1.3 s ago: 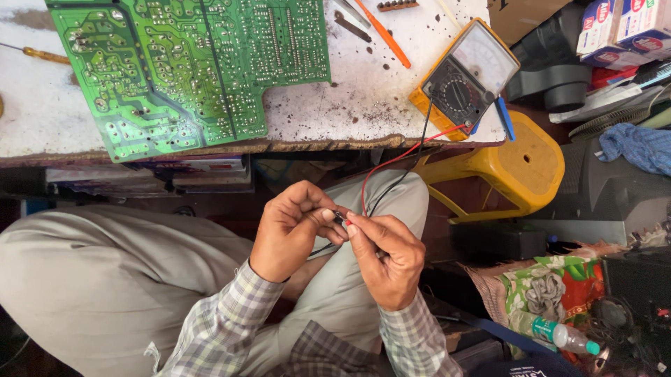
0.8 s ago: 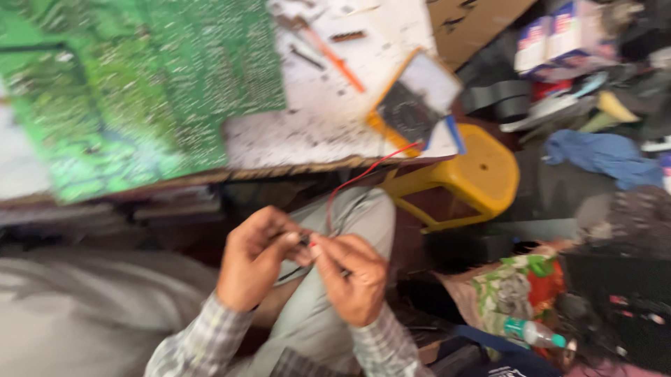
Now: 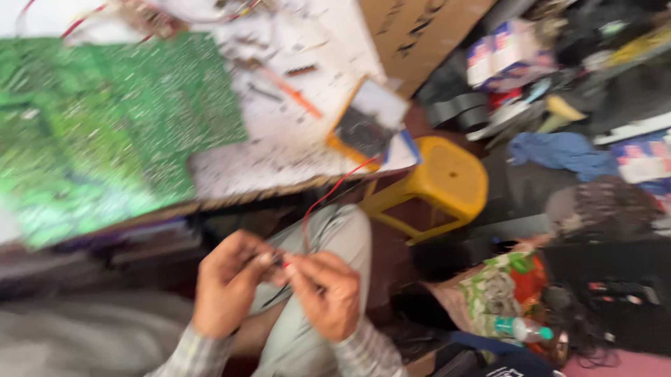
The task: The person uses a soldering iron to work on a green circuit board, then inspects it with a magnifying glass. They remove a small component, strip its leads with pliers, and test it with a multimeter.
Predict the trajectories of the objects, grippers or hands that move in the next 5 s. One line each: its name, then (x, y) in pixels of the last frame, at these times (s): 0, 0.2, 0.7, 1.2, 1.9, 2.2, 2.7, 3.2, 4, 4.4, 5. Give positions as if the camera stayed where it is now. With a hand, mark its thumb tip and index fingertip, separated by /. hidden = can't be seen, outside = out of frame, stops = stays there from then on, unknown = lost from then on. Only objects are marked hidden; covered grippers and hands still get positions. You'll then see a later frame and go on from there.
small black electronic component: (277, 258) (283, 261) (274, 249) (273, 240) (287, 227) (284, 230) (286, 234) (284, 237) (277, 245) (275, 246) (257, 243)
red multimeter probe: (286, 264) (291, 265) (282, 249) (285, 238) (316, 233) (302, 235) (294, 231) (294, 235) (291, 240) (289, 242) (296, 271)
black multimeter probe: (323, 284) (324, 290) (311, 271) (312, 257) (340, 246) (332, 256) (326, 252) (323, 256) hidden hidden (274, 252)
left hand: (268, 255)/(270, 253) (271, 255)/(273, 254) (265, 246)/(266, 242) (265, 236)/(268, 231) (277, 223)/(279, 221) (273, 226)/(276, 222) (276, 231)/(279, 228) (275, 234)/(279, 230) (267, 243)/(272, 237) (267, 243)/(272, 239) (247, 241)/(251, 235)
right hand: (294, 268)/(290, 255) (297, 268)/(293, 254) (287, 253)/(285, 239) (291, 240)/(286, 226) (321, 236)/(316, 227) (307, 238)/(304, 224) (300, 235)/(297, 219) (299, 239)/(296, 223) (294, 245)/(292, 229) (291, 246)/(290, 230) (302, 262)/(293, 278)

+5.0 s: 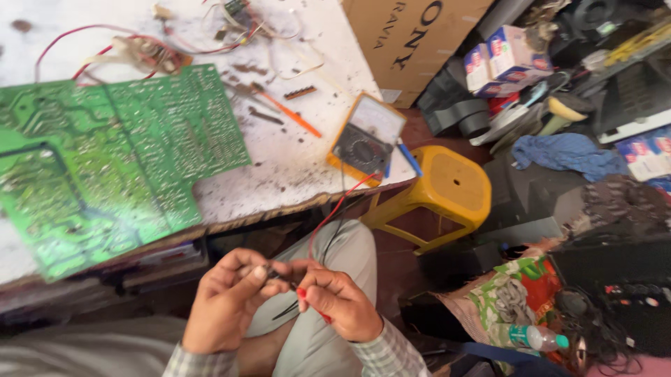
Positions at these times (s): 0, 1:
red multimeter probe: (310, 301) (278, 271)
black multimeter probe: (287, 282) (301, 257)
right hand: (315, 292)/(307, 308) (288, 271)/(287, 261)

